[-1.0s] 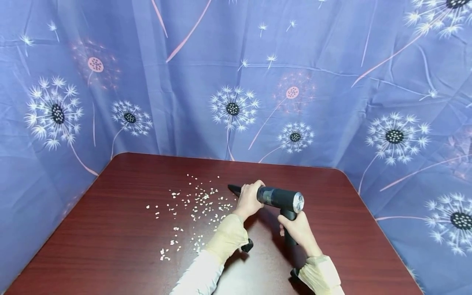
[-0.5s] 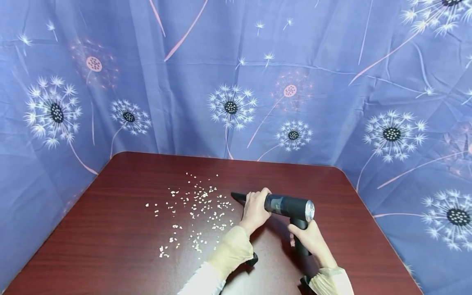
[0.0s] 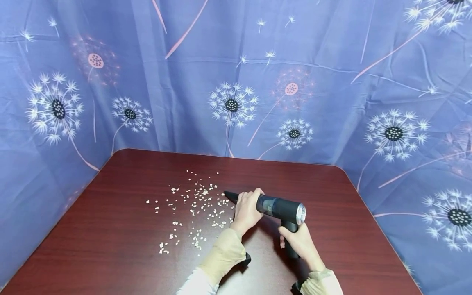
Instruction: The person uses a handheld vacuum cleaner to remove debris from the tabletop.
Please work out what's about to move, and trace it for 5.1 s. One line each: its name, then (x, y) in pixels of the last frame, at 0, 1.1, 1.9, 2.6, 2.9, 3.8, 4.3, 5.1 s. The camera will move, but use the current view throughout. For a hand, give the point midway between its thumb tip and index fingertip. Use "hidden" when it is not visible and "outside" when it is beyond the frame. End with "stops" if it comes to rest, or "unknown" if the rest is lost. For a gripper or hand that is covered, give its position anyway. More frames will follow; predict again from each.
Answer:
black handheld vacuum cleaner: (276, 207) (273, 208) (293, 217) (293, 226) (291, 230) (284, 225) (278, 222) (277, 219)
left hand: (265, 205) (261, 206) (278, 218) (275, 233) (273, 239) (269, 227) (264, 224) (265, 218)
right hand: (283, 231) (280, 230) (305, 237) (307, 247) (306, 251) (297, 246) (290, 243) (286, 241)

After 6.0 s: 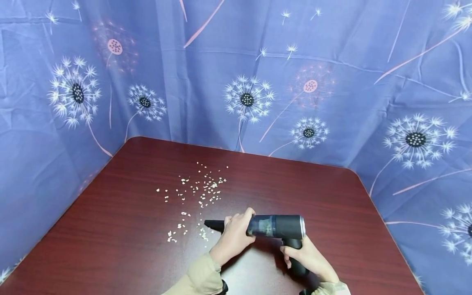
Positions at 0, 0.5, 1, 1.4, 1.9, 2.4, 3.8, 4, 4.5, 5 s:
black handheld vacuum cleaner: (273, 226) (280, 229) (275, 234) (272, 232) (263, 224) (245, 222) (237, 231) (236, 231) (259, 223) (253, 222)
left hand: (257, 227) (262, 231) (257, 238) (254, 236) (247, 223) (232, 222) (222, 233) (222, 235) (244, 224) (241, 218)
right hand: (284, 247) (290, 247) (288, 254) (284, 252) (270, 246) (254, 242) (248, 250) (249, 251) (270, 246) (264, 244)

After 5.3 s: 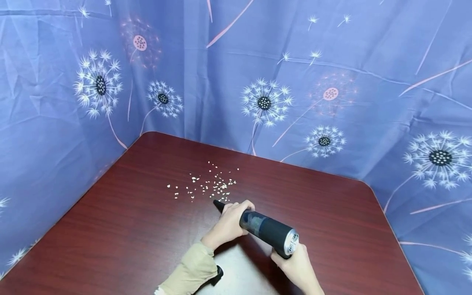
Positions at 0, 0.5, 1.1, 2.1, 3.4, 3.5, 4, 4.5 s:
black handheld vacuum cleaner: (265, 228) (273, 227) (272, 218) (260, 208) (266, 213) (268, 211) (265, 205) (265, 202)
left hand: (253, 222) (261, 218) (259, 210) (248, 201) (253, 207) (255, 205) (254, 199) (252, 195)
right hand: (276, 249) (284, 248) (277, 242) (265, 232) (274, 235) (276, 233) (274, 225) (275, 223)

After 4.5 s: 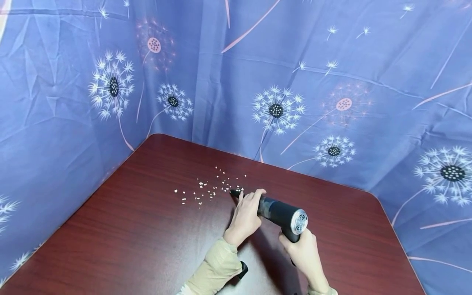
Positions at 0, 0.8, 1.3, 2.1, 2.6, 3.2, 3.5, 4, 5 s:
black handheld vacuum cleaner: (277, 211) (281, 211) (280, 210) (285, 208) (285, 205) (284, 191) (282, 192) (274, 191) (256, 178)
left hand: (263, 204) (269, 203) (267, 202) (271, 200) (271, 197) (274, 187) (271, 188) (263, 187) (248, 175)
right hand: (286, 233) (291, 233) (289, 231) (292, 231) (291, 228) (288, 214) (287, 215) (279, 214) (261, 199)

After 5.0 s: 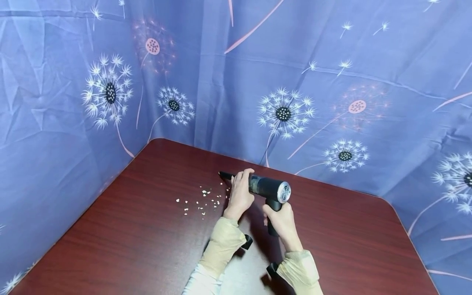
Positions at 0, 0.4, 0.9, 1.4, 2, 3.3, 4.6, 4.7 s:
black handheld vacuum cleaner: (263, 186) (264, 186) (270, 189) (277, 192) (287, 197) (271, 197) (256, 195) (255, 194)
left hand: (253, 182) (255, 183) (259, 187) (265, 190) (273, 197) (259, 198) (245, 194) (244, 193)
right hand: (268, 209) (270, 207) (277, 210) (286, 212) (297, 217) (279, 219) (265, 216) (263, 215)

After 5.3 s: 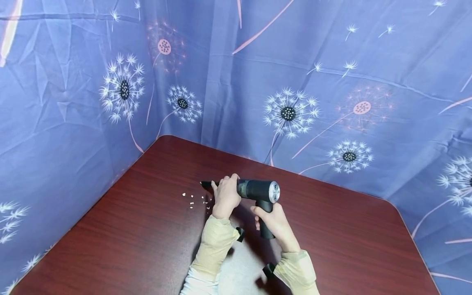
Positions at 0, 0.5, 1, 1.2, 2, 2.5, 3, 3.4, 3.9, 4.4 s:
black handheld vacuum cleaner: (250, 189) (239, 192) (247, 196) (248, 198) (259, 196) (264, 197) (266, 197) (274, 197) (273, 203) hidden
left hand: (240, 188) (227, 194) (234, 199) (234, 203) (245, 198) (250, 198) (252, 200) (261, 199) (260, 206) unknown
right hand: (256, 210) (248, 212) (258, 217) (260, 219) (269, 217) (275, 219) (278, 218) (285, 218) (284, 225) unknown

